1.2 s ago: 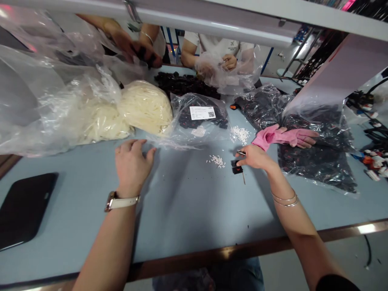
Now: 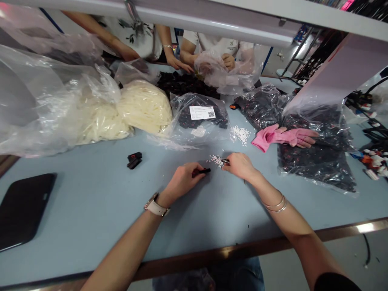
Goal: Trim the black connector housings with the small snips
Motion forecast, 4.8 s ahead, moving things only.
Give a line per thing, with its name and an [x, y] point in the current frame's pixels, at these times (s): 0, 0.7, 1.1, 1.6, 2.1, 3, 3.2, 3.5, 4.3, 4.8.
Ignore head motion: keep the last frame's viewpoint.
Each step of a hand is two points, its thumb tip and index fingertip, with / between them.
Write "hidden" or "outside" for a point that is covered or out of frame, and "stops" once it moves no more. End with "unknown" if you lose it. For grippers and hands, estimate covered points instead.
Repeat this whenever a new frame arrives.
small metal snips: [225, 162] [229, 158] [226, 159] [226, 158] [224, 160] [213, 172] [212, 172] [211, 174] [217, 169] [214, 167]
right hand: [223, 168]/[228, 168] [227, 161]/[231, 165] [224, 161]/[227, 165] [224, 164]/[223, 164] [217, 165]/[219, 167] [210, 173]/[207, 172] [209, 173]/[206, 172] [209, 174]/[205, 173] [217, 171]/[217, 172] [209, 170]/[208, 174]

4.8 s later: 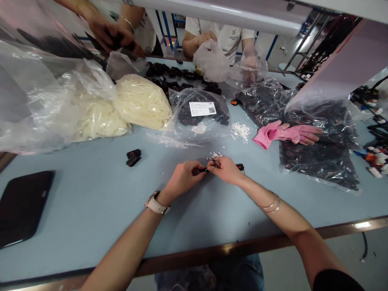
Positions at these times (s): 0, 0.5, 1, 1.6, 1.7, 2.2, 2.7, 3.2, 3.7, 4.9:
small metal snips: [215, 164] [215, 164] [214, 164] [223, 168] [223, 167] [221, 168] [218, 168] [219, 169] [222, 170] [233, 155]
black connector housing: [202, 170] [201, 170] [202, 172] [203, 170] [203, 170] [202, 171] [201, 171] [201, 170] [202, 171] [192, 166]
left hand: [204, 172]/[204, 173] [204, 172]/[202, 174] [203, 173]/[202, 176] [203, 173]/[202, 173] [204, 173]/[202, 174] [203, 173]/[202, 174] [203, 173]/[201, 175] [203, 173]/[202, 174] [205, 172]/[203, 173] [191, 167]/[195, 161]
right hand: [209, 167]/[209, 172] [209, 169]/[210, 172] [209, 172]/[206, 171] [220, 161]/[212, 170] [219, 162]/[211, 171] [217, 162]/[210, 170] [211, 162]/[209, 171] [212, 164]/[209, 172] [218, 163]/[212, 172] [231, 147]/[223, 158]

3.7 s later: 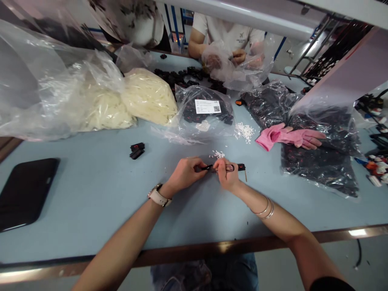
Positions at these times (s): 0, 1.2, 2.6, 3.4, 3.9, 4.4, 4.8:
small metal snips: [223, 168] [236, 155] [229, 152] [226, 158] [225, 158] [219, 161] [217, 163]
black connector housing: [204, 168] [194, 163] [146, 155] stops
black connector housing: [241, 167] hidden [207, 163] stops
left hand: [206, 170]/[204, 170] [193, 164]/[197, 159] [207, 165]/[205, 166] [203, 165]/[206, 162] [204, 165]/[206, 162] [205, 167]/[207, 165] [206, 167]/[207, 166]
right hand: [220, 161]/[213, 170] [234, 146]/[226, 157] [222, 157]/[222, 159] [225, 161]/[228, 166] [224, 162]/[226, 166] [211, 163]/[211, 165] [210, 165]/[210, 167]

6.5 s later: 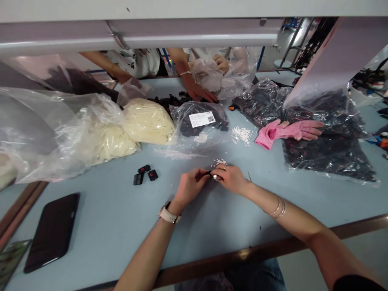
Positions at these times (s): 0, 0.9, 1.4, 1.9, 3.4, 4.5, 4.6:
small metal snips: [217, 178] [227, 171] [225, 172] [226, 173] [224, 171] [230, 165] [230, 165]
black connector housing: [206, 174] [209, 174] [210, 173] [211, 173] [209, 173] [183, 170] [168, 168]
left hand: [208, 175]/[208, 175] [208, 177]/[208, 176] [208, 177]/[208, 176] [208, 177]/[207, 176] [208, 177]/[207, 176] [181, 171]/[178, 174] [166, 168]/[163, 171]
right hand: [215, 175]/[211, 175] [223, 165]/[219, 174] [221, 168]/[218, 175] [221, 168]/[218, 174] [219, 167]/[217, 174] [229, 156]/[225, 167] [229, 156]/[225, 167]

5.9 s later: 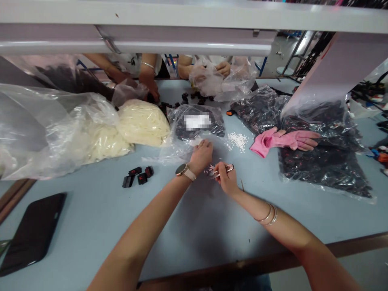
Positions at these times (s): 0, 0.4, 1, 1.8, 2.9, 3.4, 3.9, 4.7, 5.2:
small metal snips: [222, 171] [221, 172] [212, 185] [226, 171] [231, 157] [226, 170] [224, 173] [225, 168] [227, 168]
handful of black connector housings: hidden [194, 125] [194, 143] [194, 166] [188, 175] stops
left hand: [208, 151]/[214, 145] [207, 132]/[197, 119] [207, 150]/[205, 141] [203, 177]/[204, 169] [199, 197]/[202, 193] [205, 195]/[209, 188] [205, 196]/[209, 189] [204, 196]/[207, 191] [204, 197]/[207, 191]
right hand: [220, 161]/[215, 172] [218, 162]/[214, 174] [204, 181]/[204, 193] [226, 159]/[216, 167] [223, 153]/[219, 163] [223, 174]/[220, 174] [221, 176]/[220, 176] [221, 170]/[219, 171] [222, 171]/[221, 172]

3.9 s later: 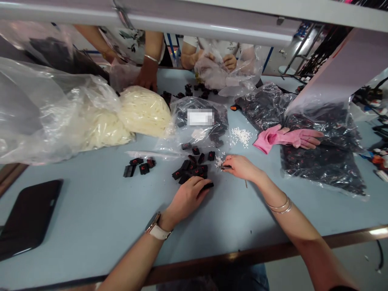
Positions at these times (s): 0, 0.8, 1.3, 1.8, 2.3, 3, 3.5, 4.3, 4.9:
small metal snips: [226, 167] [228, 162] [229, 162] [229, 160] [216, 178] [214, 181] [209, 187] [212, 181] [210, 187]
black connector housing: [207, 186] [207, 186] [206, 186] [206, 185] [203, 185] [202, 186] [201, 188] [199, 184] [200, 185]
left hand: [207, 188]/[212, 182] [207, 189]/[210, 184] [207, 189]/[210, 184] [206, 188]/[209, 182] [206, 186]/[206, 183] [206, 186]/[206, 184] [202, 187]/[205, 182] [204, 186]/[201, 178] [202, 185]/[202, 175]
right hand: [224, 170]/[222, 170] [224, 164]/[222, 165] [224, 165]/[224, 166] [221, 163]/[218, 165] [211, 183]/[207, 184] [213, 184]/[206, 186] [213, 185]/[209, 187] [208, 183]/[203, 183] [210, 184]/[207, 186]

